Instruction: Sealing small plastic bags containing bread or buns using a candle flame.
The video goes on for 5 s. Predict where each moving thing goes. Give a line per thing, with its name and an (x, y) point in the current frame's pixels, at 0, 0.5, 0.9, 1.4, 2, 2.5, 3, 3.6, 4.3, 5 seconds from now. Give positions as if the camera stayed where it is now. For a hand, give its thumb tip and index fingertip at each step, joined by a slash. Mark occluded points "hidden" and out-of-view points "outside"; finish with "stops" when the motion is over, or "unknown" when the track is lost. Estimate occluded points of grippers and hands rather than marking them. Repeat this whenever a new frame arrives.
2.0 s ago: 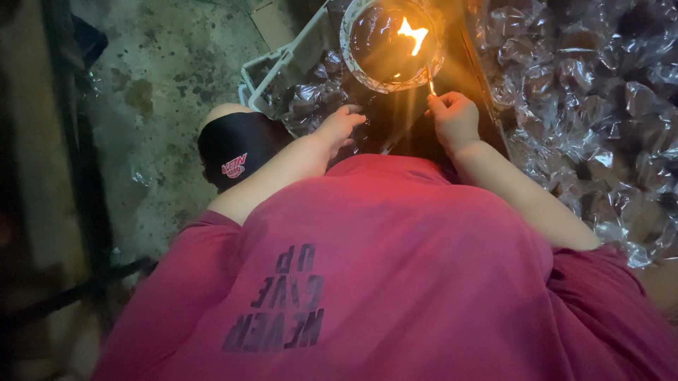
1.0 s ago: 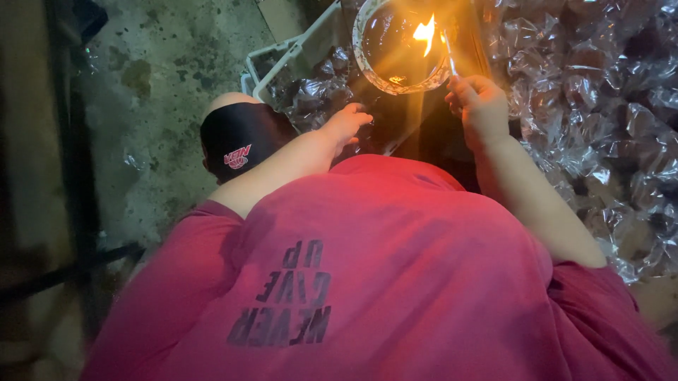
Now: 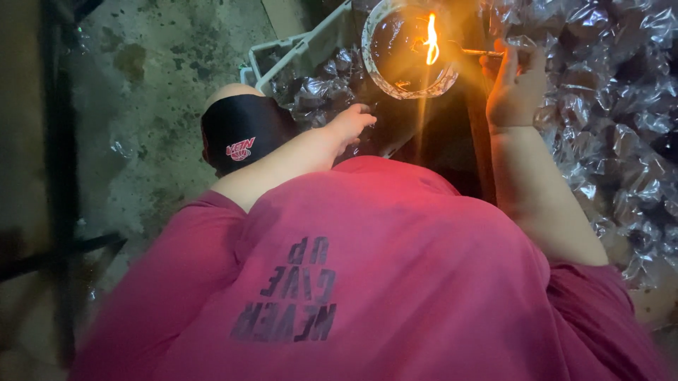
thin metal wick stick: (479, 53) (461, 34) (454, 40) (454, 46) (456, 53) (458, 61) (456, 60) (476, 63) (431, 98) (457, 63)
right hand: (511, 48)/(506, 47) (492, 39)/(481, 34) (474, 33)/(467, 34) (482, 44)/(472, 43) (484, 63)/(471, 56) (487, 71)/(471, 63) (485, 72)/(469, 65) (503, 79)/(482, 76) (425, 112)/(429, 102) (454, 89)/(461, 83)

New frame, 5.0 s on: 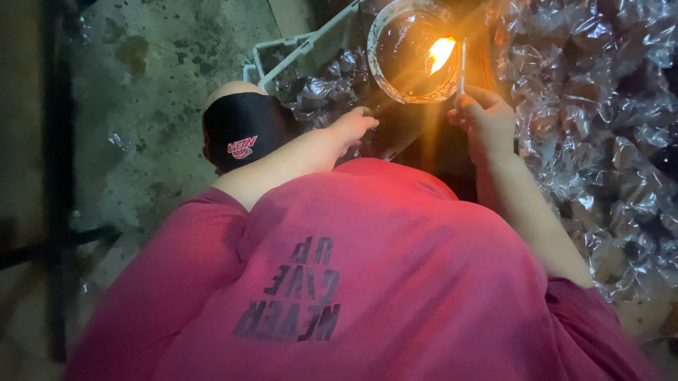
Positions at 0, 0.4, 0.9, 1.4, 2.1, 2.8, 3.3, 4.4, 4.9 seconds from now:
thin metal wick stick: (462, 70) (453, 98) (447, 92) stops
bun in clear plastic bag: hidden hidden hidden (593, 126) (400, 147) (418, 122) (394, 138) hidden hidden
bun in clear plastic bag: hidden hidden hidden hidden hidden hidden hidden (562, 112) (401, 127)
left hand: (379, 122)/(368, 114) (381, 124)/(369, 116) (377, 126)/(360, 117) (391, 130)/(382, 123) (402, 132)/(403, 127) (380, 95)/(383, 93) (394, 140)/(397, 120) (393, 133)/(390, 118) (397, 126)/(395, 107)
right hand: (457, 96)/(464, 90) (453, 110)/(457, 102) (494, 121)/(510, 105) (591, 126)/(605, 131) (400, 140)/(406, 135) (435, 97)/(429, 98) (409, 115)/(411, 129) (555, 104)/(562, 101) (444, 115)/(449, 105)

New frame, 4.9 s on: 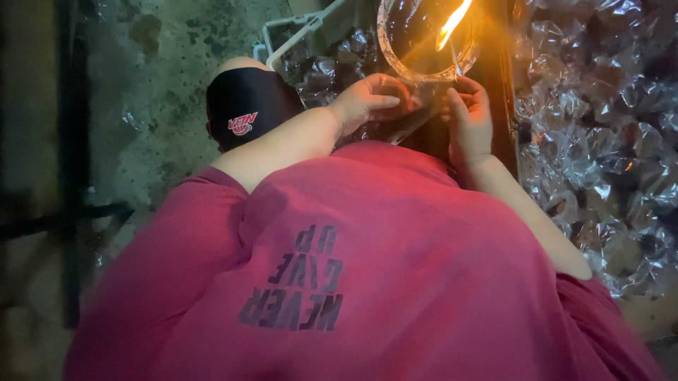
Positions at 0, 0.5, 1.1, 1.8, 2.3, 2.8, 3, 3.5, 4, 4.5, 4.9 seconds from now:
bun in clear plastic bag: (408, 104) (402, 119) (429, 95) (403, 120) hidden hidden hidden hidden hidden hidden hidden
bun in clear plastic bag: hidden hidden hidden hidden (547, 95) (428, 108) (413, 106) (400, 123) (425, 97) (401, 114) (398, 119)
left hand: (403, 102)/(403, 83) (409, 101)/(409, 98) (397, 79)/(397, 73) (406, 126)/(406, 113) (387, 111)/(381, 96) (409, 119)/(410, 85) (405, 114)/(411, 90) (411, 105)/(409, 103) (390, 72)/(393, 72) (394, 113)/(404, 99) (398, 117)/(400, 104)
right hand: (452, 91)/(459, 80) (421, 95)/(429, 93) (431, 66)/(427, 77) (411, 104)/(418, 100) (529, 98)/(540, 99) (456, 91)/(459, 97) (444, 86)/(445, 95) (415, 98)/(416, 95) (433, 66)/(424, 84) (416, 91)/(421, 105) (437, 92)/(436, 88)

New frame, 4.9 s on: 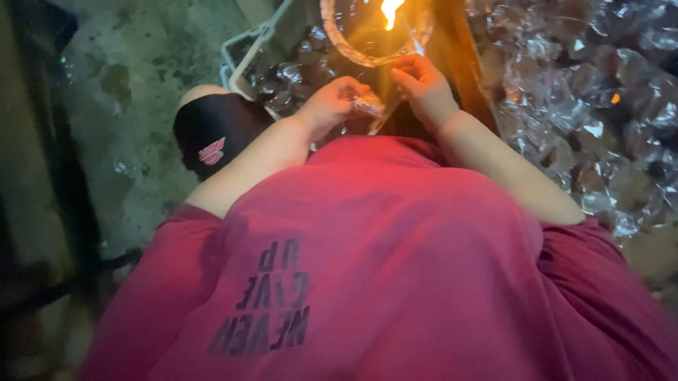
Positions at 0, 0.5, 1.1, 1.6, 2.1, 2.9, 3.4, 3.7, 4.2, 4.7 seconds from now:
bun in clear plastic bag: hidden (516, 47) (442, 52) (368, 88) (369, 110) (389, 91) (386, 84) (365, 105) hidden hidden
left hand: (365, 107)/(364, 94) (350, 101)/(349, 92) (365, 93)/(367, 80) (360, 87)/(361, 71) (369, 92)/(362, 97) (340, 65)/(331, 51) (371, 97)/(368, 81) (371, 92)/(364, 86) (350, 103)/(342, 82) (369, 100)/(370, 79)
right hand: (396, 73)/(394, 70) (509, 71)/(517, 48) (435, 81)/(434, 30) (382, 87)/(389, 58) (369, 105)/(368, 92) (391, 82)/(385, 86) (392, 63)/(396, 64) (373, 93)/(385, 99) (500, 28)/(504, 4) (499, 18)/(492, 30)

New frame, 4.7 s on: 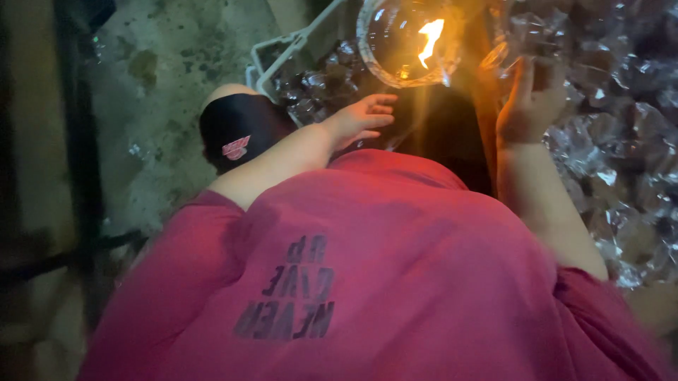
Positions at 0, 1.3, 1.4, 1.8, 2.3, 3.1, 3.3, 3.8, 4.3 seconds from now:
bun in clear plastic bag: (532, 66) (419, 102) (419, 99) (397, 115) (373, 123) hidden hidden hidden hidden
bun in clear plastic bag: hidden hidden hidden hidden hidden (575, 76) (537, 70) (398, 106) (384, 129)
left hand: (391, 119)/(394, 99) (377, 91)/(383, 84) (382, 94)/(384, 85) (382, 122)/(391, 106) (363, 121)/(372, 108) (383, 115)/(384, 103) (386, 115)/(390, 101) (391, 116)/(389, 100) (389, 103)/(387, 99)
right hand: (528, 60)/(520, 70) (426, 82)/(421, 87) (427, 72)/(423, 77) (409, 89)/(406, 104) (444, 82)/(454, 74) (576, 73)/(578, 66) (537, 66)/(536, 65) (394, 113)/(410, 91) (385, 122)/(388, 124)

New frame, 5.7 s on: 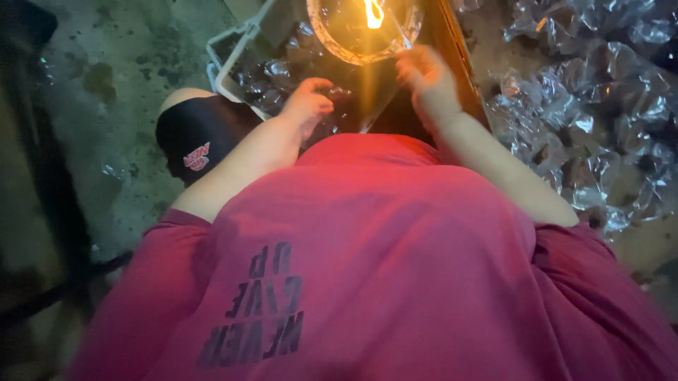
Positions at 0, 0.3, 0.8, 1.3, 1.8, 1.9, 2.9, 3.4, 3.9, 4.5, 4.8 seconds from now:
bun in clear plastic bag: hidden hidden (537, 38) (363, 99) (363, 110) (354, 114) (365, 96) (359, 107) (337, 111) hidden hidden
left hand: (327, 107)/(332, 85) (334, 94)/(334, 84) (343, 92)/(343, 83) (359, 107)/(364, 85) (366, 94)/(373, 89) (359, 91)/(364, 90) (358, 98)/(355, 91) (358, 105)/(350, 97) (329, 104)/(333, 88) (317, 103)/(323, 91) (310, 110)/(315, 98)
right hand: (402, 69)/(400, 57) (498, 94)/(524, 58) (541, 36)/(549, 20) (396, 67)/(394, 68) (374, 77)/(378, 98) (358, 105)/(363, 104) (362, 70)/(371, 86) (360, 89)/(379, 90) (385, 82)/(381, 78) outside (620, 53)/(630, 63)

